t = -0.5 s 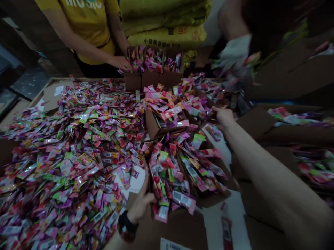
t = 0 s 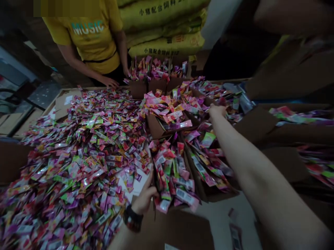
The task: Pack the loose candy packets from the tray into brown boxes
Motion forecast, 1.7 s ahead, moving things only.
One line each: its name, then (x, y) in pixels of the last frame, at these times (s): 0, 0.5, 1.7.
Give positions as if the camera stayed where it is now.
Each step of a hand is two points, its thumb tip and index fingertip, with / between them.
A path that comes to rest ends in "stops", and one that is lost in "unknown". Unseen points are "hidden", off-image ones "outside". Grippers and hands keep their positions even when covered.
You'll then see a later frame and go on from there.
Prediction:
brown cardboard box with white label: (175, 234) outside outside
open brown box filled with candy packets: (172, 177) (171, 163) (171, 163)
left hand: (156, 194)/(157, 167) (131, 219)/(130, 207) outside/(40, 235)
right hand: (210, 103)/(209, 108) (223, 212)/(233, 205) outside

